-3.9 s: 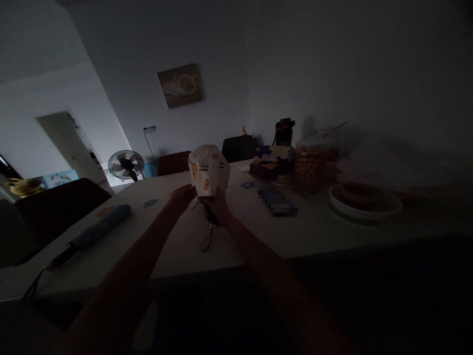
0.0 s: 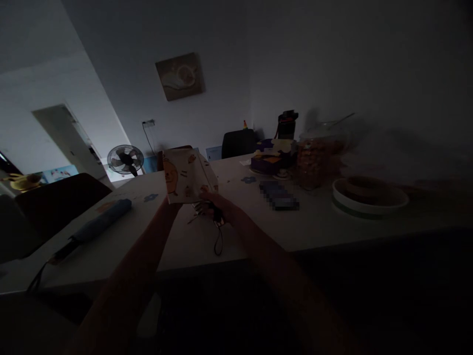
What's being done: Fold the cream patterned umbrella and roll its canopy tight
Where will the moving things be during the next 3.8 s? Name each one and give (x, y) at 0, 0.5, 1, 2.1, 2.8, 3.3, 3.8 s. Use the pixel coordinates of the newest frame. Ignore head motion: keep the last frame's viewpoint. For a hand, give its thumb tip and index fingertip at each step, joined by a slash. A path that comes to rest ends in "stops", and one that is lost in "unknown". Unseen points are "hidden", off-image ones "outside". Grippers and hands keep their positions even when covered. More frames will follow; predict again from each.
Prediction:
cream patterned folding umbrella: (190, 180) (192, 181) hidden (203, 178) (212, 181) stops
right hand: (198, 195)/(205, 200) (193, 205)/(202, 207) unknown

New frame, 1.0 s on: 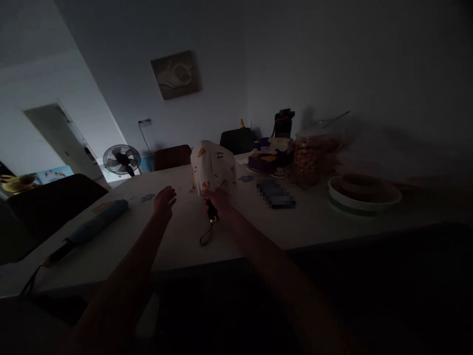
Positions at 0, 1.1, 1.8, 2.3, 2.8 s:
cream patterned folding umbrella: hidden (200, 177) (209, 180) stops
left hand: (173, 187)/(173, 187) (197, 172)/(196, 173) unknown

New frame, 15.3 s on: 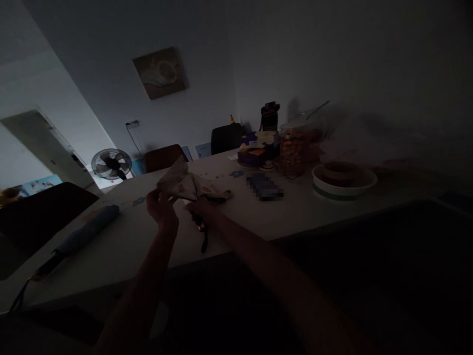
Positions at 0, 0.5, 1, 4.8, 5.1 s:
cream patterned folding umbrella: (188, 188) (188, 194) (184, 195) (172, 198) (172, 199)
left hand: (169, 192)/(167, 187) (179, 209)/(178, 208) (165, 170)/(162, 171) (155, 198)/(167, 195) (145, 191)/(146, 191)

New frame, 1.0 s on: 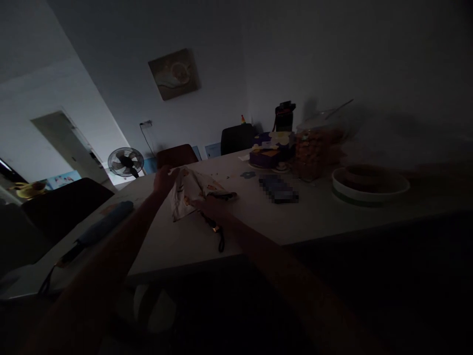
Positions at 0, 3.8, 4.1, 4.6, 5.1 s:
cream patterned folding umbrella: (196, 194) (184, 197) (185, 198) (184, 199) (193, 179)
left hand: (178, 170)/(175, 171) (167, 197)/(178, 194) (158, 189)/(160, 189) (165, 194)/(161, 195) (192, 179)/(190, 177)
right hand: (191, 202)/(199, 211) (187, 201)/(191, 213) (187, 199)/(192, 212) (183, 204)/(191, 216) (183, 203)/(191, 206)

